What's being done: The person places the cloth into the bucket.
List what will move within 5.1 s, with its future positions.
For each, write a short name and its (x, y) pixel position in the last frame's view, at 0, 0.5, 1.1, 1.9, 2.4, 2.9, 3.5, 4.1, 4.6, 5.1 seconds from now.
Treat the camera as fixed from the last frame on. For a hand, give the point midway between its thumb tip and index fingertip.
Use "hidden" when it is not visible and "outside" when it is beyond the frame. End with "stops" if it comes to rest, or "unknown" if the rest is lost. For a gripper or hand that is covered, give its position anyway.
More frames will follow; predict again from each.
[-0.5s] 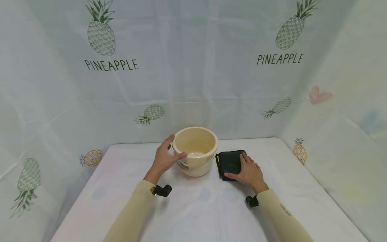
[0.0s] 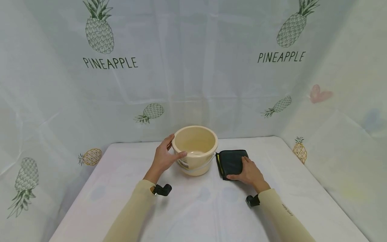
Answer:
dark gray and yellow cloth: (232, 164) (232, 164) (232, 164) (232, 163) (234, 157) (238, 149) (239, 139) (240, 132) (240, 128) (241, 123)
right hand: (238, 169) (238, 170) (240, 169) (242, 166) (244, 161) (248, 152) (251, 142) (252, 136) (251, 132) (253, 127)

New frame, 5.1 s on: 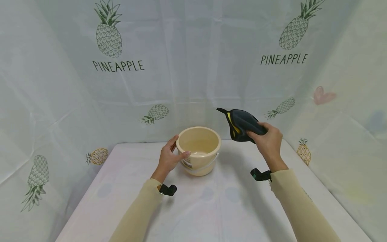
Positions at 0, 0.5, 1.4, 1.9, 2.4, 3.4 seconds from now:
dark gray and yellow cloth: (244, 124) (242, 123) (223, 122) (209, 124) (202, 125) (200, 150)
right hand: (256, 127) (255, 126) (233, 125) (219, 126) (211, 127) (208, 127)

